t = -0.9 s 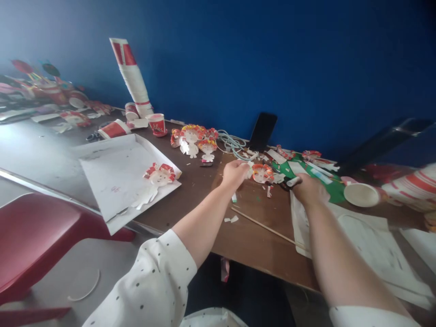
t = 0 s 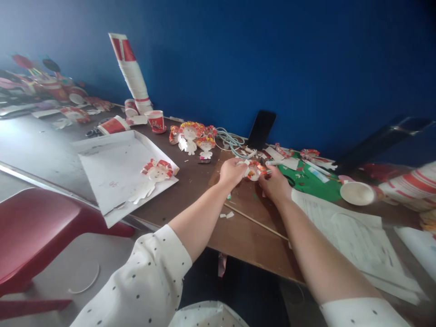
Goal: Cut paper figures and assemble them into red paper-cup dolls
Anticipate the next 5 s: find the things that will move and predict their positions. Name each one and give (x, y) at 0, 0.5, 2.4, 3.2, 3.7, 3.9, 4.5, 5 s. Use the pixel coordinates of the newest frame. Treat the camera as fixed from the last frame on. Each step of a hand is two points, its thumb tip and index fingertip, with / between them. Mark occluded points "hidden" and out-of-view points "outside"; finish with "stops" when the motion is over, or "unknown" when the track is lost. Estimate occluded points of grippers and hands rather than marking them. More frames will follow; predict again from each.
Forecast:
paper doll head with red-orange hair: (255, 171) (260, 169) (272, 156) (271, 156) stops
white paper doll body cutout: (244, 164) (239, 163) (256, 179) stops
left hand: (244, 166)/(246, 164) (240, 163)/(240, 160) (257, 173)/(258, 170) (257, 173)/(258, 171) (258, 173)/(258, 171) (259, 173)/(258, 171) (258, 172)/(258, 171) (261, 168)/(258, 172)
right hand: (260, 175)/(266, 166) (269, 169)/(268, 171) (269, 162)/(266, 167) (267, 163)/(267, 166) (265, 163)/(267, 165) stops

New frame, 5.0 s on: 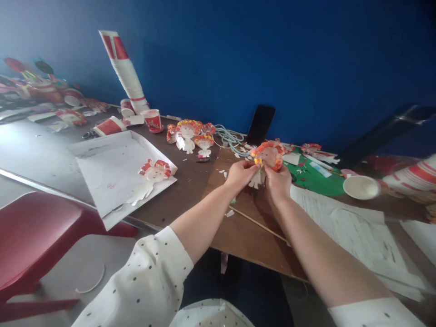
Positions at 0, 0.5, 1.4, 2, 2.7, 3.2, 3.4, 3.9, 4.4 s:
paper doll head with red-orange hair: (268, 155) (263, 157) (258, 154) (263, 157) (260, 158) stops
left hand: (260, 165)/(257, 169) (255, 166)/(254, 166) (252, 164)/(251, 166) (255, 166)/(254, 169) (253, 166)/(252, 166) (252, 166)/(251, 167) (250, 164)/(249, 165) (254, 165)/(252, 167) (253, 164)/(251, 168)

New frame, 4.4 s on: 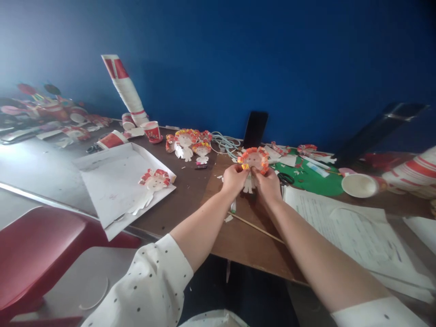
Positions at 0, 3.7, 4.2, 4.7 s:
white pen with green tip: (234, 205) (234, 205) (237, 194) (228, 182)
right hand: (253, 167)/(253, 167) (254, 202)/(249, 201) (248, 209)/(244, 208) (234, 190)/(230, 189)

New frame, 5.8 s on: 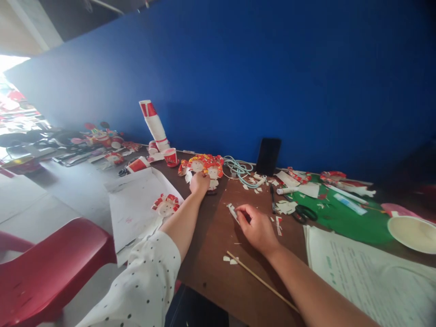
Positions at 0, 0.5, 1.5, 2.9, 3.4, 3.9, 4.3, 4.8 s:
white glue stick: (285, 191) (285, 191) hidden hidden hidden (287, 181) (281, 195) (279, 193)
white pen with green tip: (234, 213) (229, 206) (245, 231) stops
white paper doll body cutout: hidden hidden (248, 186) (264, 201) (261, 199) (261, 202) (260, 205) (260, 208)
left hand: (209, 176)/(208, 178) (212, 174)/(209, 178) (205, 173)/(207, 176) (259, 196)/(259, 197) (255, 194)/(257, 192) (258, 194)/(259, 192) (258, 196)/(259, 195) (261, 198)/(261, 198)
right hand: (240, 213)/(236, 212) (232, 204)/(230, 204) (254, 187)/(255, 194) (326, 197)/(321, 197) (290, 192)/(286, 188) (281, 182)/(288, 181) (275, 199)/(281, 192) (274, 198)/(280, 193)

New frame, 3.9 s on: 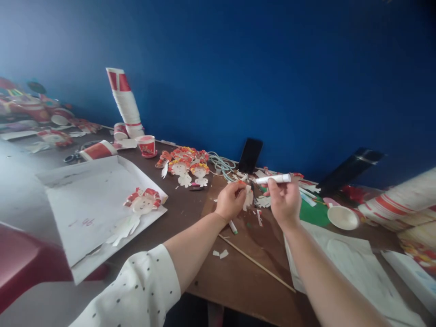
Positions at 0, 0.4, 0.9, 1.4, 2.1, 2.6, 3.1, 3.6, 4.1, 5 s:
white glue stick: (273, 179) (268, 192) (265, 190) (264, 190) (268, 190) stops
white paper doll body cutout: (247, 197) (246, 200) (246, 203) (245, 203) (246, 203) (247, 204) stops
left hand: (245, 190)/(246, 188) (245, 191)/(245, 190) (248, 194)/(247, 193) (247, 194)/(247, 194) (246, 193)/(246, 193) (248, 194)/(248, 196) (253, 197)/(251, 201) stops
right hand: (270, 179)/(274, 179) (262, 194)/(267, 189) (260, 193)/(265, 189) (259, 193)/(263, 189) (264, 193)/(266, 190) (268, 189)/(267, 192) (269, 188)/(260, 189) (269, 188)/(263, 192) stops

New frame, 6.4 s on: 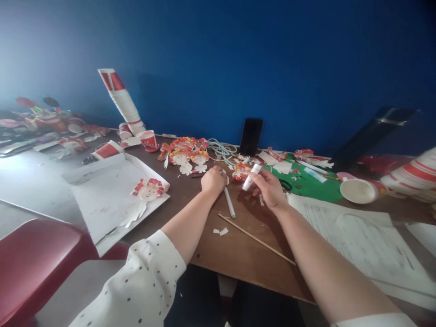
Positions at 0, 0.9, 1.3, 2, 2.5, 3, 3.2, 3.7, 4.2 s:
white glue stick: (251, 177) (271, 173) (276, 173) (269, 168) (260, 171) (267, 168) (258, 172) (267, 168) (267, 171)
paper doll head with red-orange hair: (241, 172) (245, 167) (251, 172) (250, 184) (249, 188) (249, 190) stops
left hand: (223, 173)/(222, 172) (233, 171)/(237, 164) (243, 173)/(248, 167) (247, 177)/(247, 178) (247, 178)/(247, 179) (247, 180)/(247, 181) stops
right hand: (251, 173)/(247, 171) (272, 165)/(264, 169) (276, 163)/(270, 167) (265, 166)/(263, 163) (254, 173)/(255, 169) (262, 168)/(261, 165) (256, 171)/(254, 170) (264, 165)/(263, 169) (264, 164)/(263, 172)

